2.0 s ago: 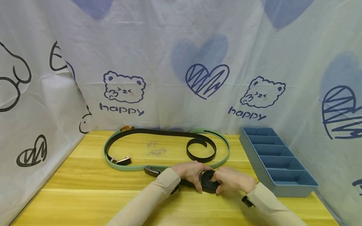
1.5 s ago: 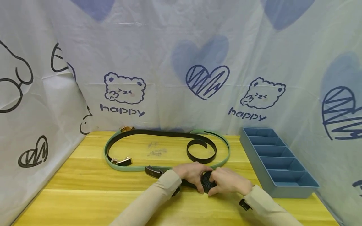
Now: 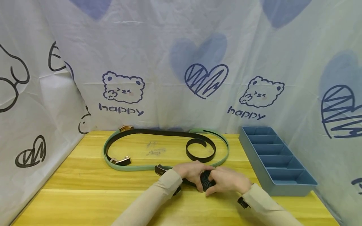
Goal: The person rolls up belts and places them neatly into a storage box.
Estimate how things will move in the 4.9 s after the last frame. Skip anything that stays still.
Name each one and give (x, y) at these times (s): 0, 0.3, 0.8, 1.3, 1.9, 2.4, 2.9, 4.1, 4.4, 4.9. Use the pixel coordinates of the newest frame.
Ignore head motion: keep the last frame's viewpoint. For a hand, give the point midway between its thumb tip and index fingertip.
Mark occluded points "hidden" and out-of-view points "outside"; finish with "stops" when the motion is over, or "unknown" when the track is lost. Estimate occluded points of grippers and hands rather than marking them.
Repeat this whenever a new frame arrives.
right hand: (207, 187) (209, 188) (205, 186) (211, 187) (209, 188) (205, 186) (211, 188) (211, 184) (209, 183) (214, 176)

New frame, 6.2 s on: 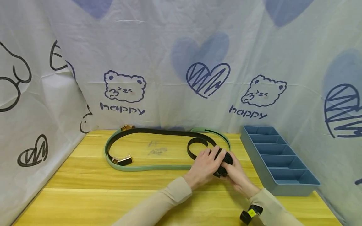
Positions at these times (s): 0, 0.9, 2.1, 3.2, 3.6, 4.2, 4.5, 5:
black belt with silver buckle: (225, 161) (243, 150) (281, 136) (267, 146) (266, 148) (264, 148) (259, 149) (271, 149)
left hand: (220, 159) (236, 153) (269, 185) (270, 189) (270, 190) (268, 190) (266, 188) (230, 174)
right hand: (218, 154) (241, 141) (278, 132) (265, 145) (265, 147) (260, 147) (253, 147) (228, 154)

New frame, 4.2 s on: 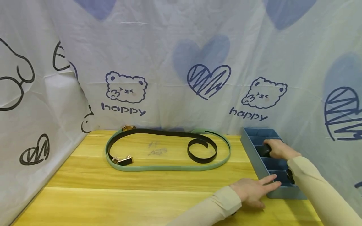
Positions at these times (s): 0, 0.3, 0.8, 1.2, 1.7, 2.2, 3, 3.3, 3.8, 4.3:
black belt with silver buckle: (264, 150) (259, 150) (271, 151) stops
green belt with gold buckle: (159, 168) (159, 168) (159, 168) (162, 170) (162, 170) (166, 163) (166, 162) (166, 163) (162, 180) (162, 179)
left hand: (268, 192) (265, 189) (230, 175) (216, 175) (218, 177) (211, 183) (215, 174) (214, 175) (210, 168) (209, 160)
right hand: (260, 148) (253, 149) (228, 155) (218, 159) (226, 157) (230, 147) (217, 164) (214, 165) (213, 168) (210, 162)

